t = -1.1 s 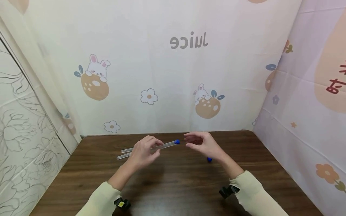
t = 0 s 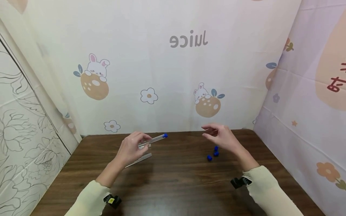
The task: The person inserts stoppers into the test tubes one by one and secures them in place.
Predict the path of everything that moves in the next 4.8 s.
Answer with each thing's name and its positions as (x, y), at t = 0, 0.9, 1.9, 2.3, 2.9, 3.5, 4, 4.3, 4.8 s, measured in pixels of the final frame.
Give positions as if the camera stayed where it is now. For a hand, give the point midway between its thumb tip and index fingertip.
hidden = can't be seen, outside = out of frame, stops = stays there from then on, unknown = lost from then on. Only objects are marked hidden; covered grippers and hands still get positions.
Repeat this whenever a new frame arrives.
clear test tube with blue stopper: (150, 142) (149, 143) (152, 155) (152, 158) (151, 163) stops
left hand: (153, 143) (154, 145) (157, 157) (157, 160) (157, 164) (156, 167) stops
right hand: (208, 132) (213, 132) (216, 141) (217, 145) (218, 148) stops

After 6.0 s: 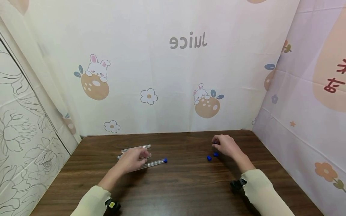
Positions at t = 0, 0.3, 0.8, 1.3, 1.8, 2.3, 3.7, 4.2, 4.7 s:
clear test tube: (148, 156) (148, 156) (148, 156) (148, 156) (148, 156) (148, 156) (137, 161) (138, 158) (138, 154)
blue stopper: (215, 143) (213, 142) (209, 141) (205, 140) (204, 139) (203, 141) (203, 141) (204, 139) (204, 135)
left hand: (152, 160) (148, 159) (145, 159) (143, 159) (140, 158) (140, 160) (141, 163) (140, 160) (139, 156)
right hand: (218, 145) (217, 144) (214, 141) (211, 140) (210, 140) (209, 143) (210, 142) (210, 140) (210, 137)

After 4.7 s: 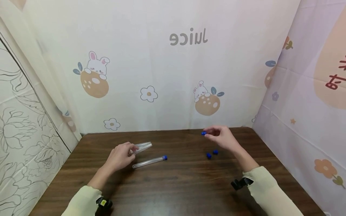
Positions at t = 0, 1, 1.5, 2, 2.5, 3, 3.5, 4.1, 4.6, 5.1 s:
clear test tube: (137, 151) (140, 145) (142, 145) (145, 145) (147, 147) (151, 148) (154, 147) (157, 147) (159, 147) (162, 147)
blue stopper: (204, 133) (204, 128) (202, 129) (201, 131) (198, 134) (196, 136) (193, 137) (191, 137) (188, 139) (186, 140)
left hand: (140, 154) (142, 147) (144, 147) (147, 147) (151, 149) (155, 149) (158, 149) (162, 149) (164, 149) (167, 149)
right hand: (210, 134) (211, 129) (208, 131) (207, 133) (205, 135) (202, 136) (200, 138) (197, 139) (194, 140) (192, 142)

